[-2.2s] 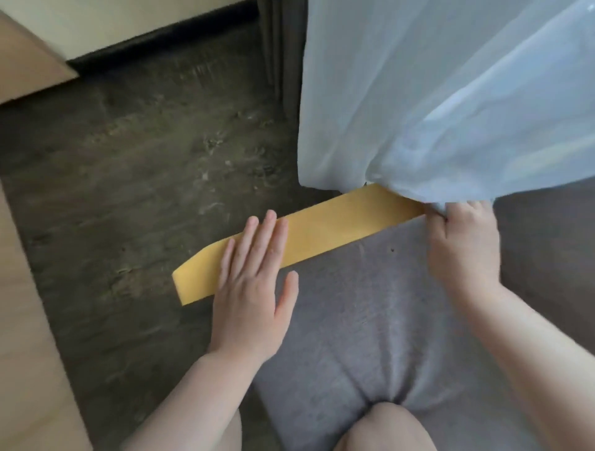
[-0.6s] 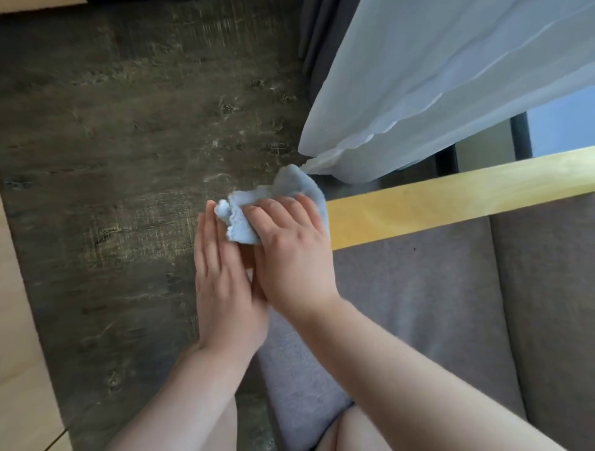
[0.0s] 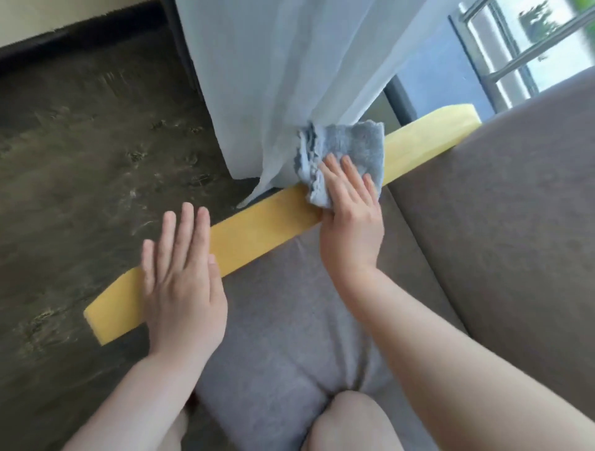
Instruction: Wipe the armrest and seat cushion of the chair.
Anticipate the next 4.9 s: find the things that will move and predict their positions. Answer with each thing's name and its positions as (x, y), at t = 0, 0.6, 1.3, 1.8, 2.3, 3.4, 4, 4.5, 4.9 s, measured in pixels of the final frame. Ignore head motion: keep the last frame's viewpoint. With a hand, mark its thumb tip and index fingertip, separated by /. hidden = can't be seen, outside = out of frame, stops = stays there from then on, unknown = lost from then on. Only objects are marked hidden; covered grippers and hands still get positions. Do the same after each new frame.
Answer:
light blue cleaning cloth: (341, 162) (447, 114) (335, 186) (207, 275) (183, 285) (337, 332) (241, 329) (290, 390) (318, 408)
left hand: (208, 252)/(200, 205) (243, 238)/(240, 197) (175, 275)/(142, 235) (146, 301)/(130, 257) (125, 314)/(114, 264) (251, 314)/(269, 266) (323, 292)/(345, 256) (298, 310)/(323, 285) (275, 330)/(302, 305)
right hand: (336, 196)/(324, 169) (421, 151)/(444, 114) (327, 228)/(319, 189) (227, 302)/(199, 280) (198, 300)/(170, 288) (305, 349)/(325, 322) (239, 355)/(242, 332) (251, 388)/(281, 375) (284, 389)/(301, 390)

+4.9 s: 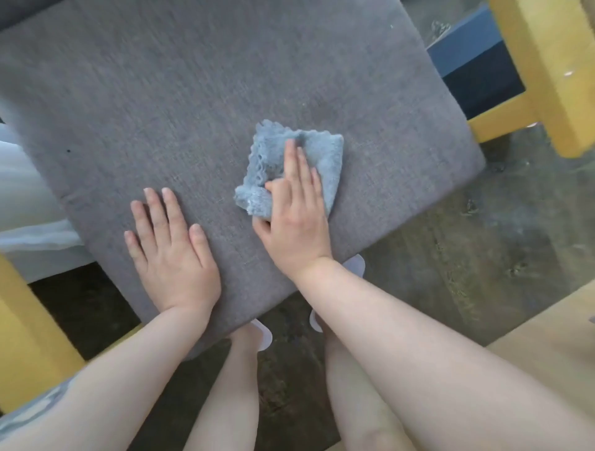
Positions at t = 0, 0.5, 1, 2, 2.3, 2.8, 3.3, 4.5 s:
light blue cleaning cloth: (294, 172) (309, 173) (284, 192) (140, 70) outside (144, 43) (14, 106) (250, 184)
left hand: (191, 229)/(160, 194) (240, 205)/(206, 174) (196, 192)/(167, 153) (127, 161)/(90, 127) (143, 136)/(101, 101) (131, 162)/(75, 143) (144, 182)/(106, 174) (135, 190)/(80, 160)
right hand: (267, 214)/(273, 192) (292, 220)/(274, 176) (308, 233)/(272, 193) (179, 110)/(133, 82) outside (142, 100)/(110, 42) (63, 119)/(1, 102) (258, 229)/(242, 179)

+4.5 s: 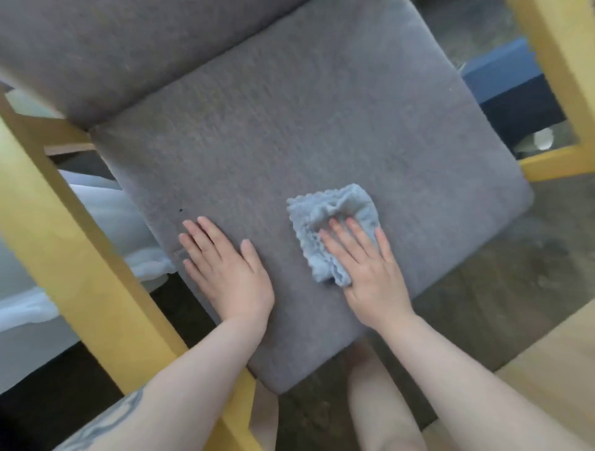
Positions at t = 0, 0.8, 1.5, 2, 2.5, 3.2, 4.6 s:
light blue cleaning cloth: (335, 230) (434, 230) (438, 214) (469, 174) (418, 141) outside (491, 197)
left hand: (240, 241)/(196, 218) (333, 244)/(292, 229) (355, 225)/(323, 204) (408, 203)/(389, 167) (357, 148)/(331, 114) (328, 120)/(306, 85) (461, 195)/(464, 149)
right hand: (343, 269)/(329, 226) (452, 270)/(430, 234) (467, 253)/(438, 217) (469, 216)/(471, 167) (413, 183)/(405, 137) (395, 41)/outside (485, 231)/(477, 193)

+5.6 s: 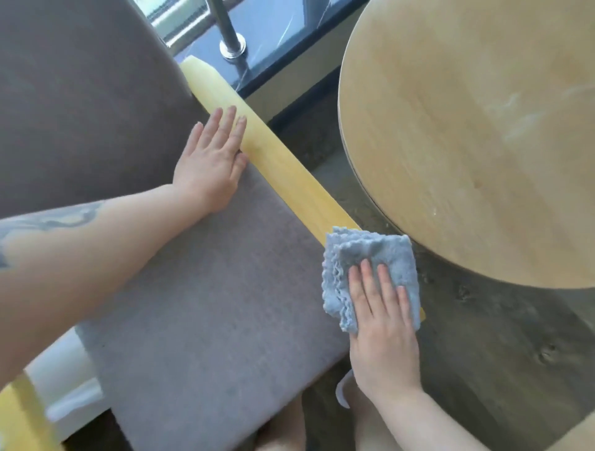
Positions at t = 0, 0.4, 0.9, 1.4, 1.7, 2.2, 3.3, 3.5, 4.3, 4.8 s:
light blue cleaning cloth: (370, 277) (364, 248) (395, 291) (371, 260) (357, 273) (417, 279) (358, 221) (317, 203) (376, 240) (347, 242)
left hand: (241, 150)/(239, 112) (243, 137)/(244, 102) (243, 137)/(244, 101) (240, 137)/(243, 102) (243, 139)/(245, 104) (240, 138)/(243, 103) (231, 121)/(253, 94) (229, 121)/(252, 94) (238, 118)/(247, 94) (227, 117)/(248, 88)
right hand: (361, 321)/(357, 268) (350, 288)/(355, 238) (365, 323)/(389, 280) (357, 297)/(363, 248) (345, 309)/(351, 261) (384, 297)/(418, 268) (326, 237)/(359, 209) (287, 221)/(317, 190) (349, 265)/(374, 232) (314, 258)/(346, 225)

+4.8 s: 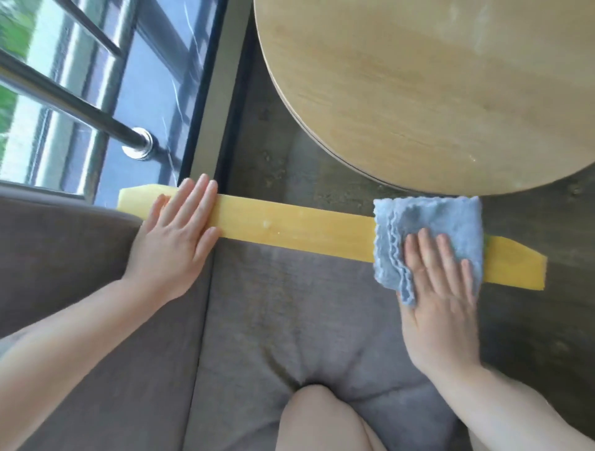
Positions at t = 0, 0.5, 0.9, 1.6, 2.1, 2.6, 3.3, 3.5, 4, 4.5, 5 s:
light blue cleaning cloth: (429, 247) (332, 231) (325, 200) (356, 247) (438, 290) (443, 281) (318, 222) (265, 205) (288, 232) (190, 210) (221, 222)
left hand: (214, 222)/(210, 180) (215, 221)/(213, 180) (216, 221)/(213, 180) (224, 220)/(194, 189) (232, 216)/(194, 198) (246, 212)/(206, 206) (374, 230)/(323, 247) (369, 223)/(329, 243) (378, 221)/(339, 236) (372, 219)/(336, 233) (355, 218)/(312, 227)
right hand: (408, 285)/(413, 233) (338, 275)/(318, 226) (329, 239)/(315, 192) (397, 287)/(347, 245) (482, 308)/(425, 287) (483, 305)/(425, 286) (366, 218)/(329, 225) (304, 172)/(264, 204) (321, 238)/(279, 256) (220, 207)/(177, 220) (254, 230)/(213, 237)

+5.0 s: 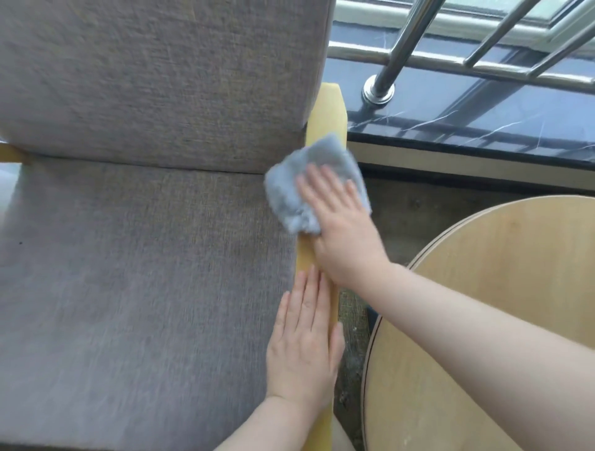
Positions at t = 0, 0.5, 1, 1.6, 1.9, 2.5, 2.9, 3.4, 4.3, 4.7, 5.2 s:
light blue cleaning cloth: (316, 185) (322, 146) (331, 113) (316, 139) (326, 100) (326, 247) (320, 284) (318, 367) (303, 383) (295, 323) (287, 407)
left hand: (333, 320)/(318, 275) (326, 279)/(312, 242) (326, 277)/(312, 242) (328, 282)/(311, 243) (328, 281)/(313, 241) (320, 302)/(313, 260) (311, 362)/(301, 311) (292, 356)/(308, 310) outside/(263, 412) outside/(251, 430) outside/(237, 442)
right hand: (311, 218)/(299, 177) (326, 176)/(313, 134) (331, 141)/(335, 95) (334, 158)/(311, 121) (334, 125)/(334, 83) (323, 273)/(343, 231) (320, 310)/(347, 270) (309, 394)/(334, 354) (319, 420)/(282, 371) (335, 356)/(284, 328) (310, 436)/(273, 425)

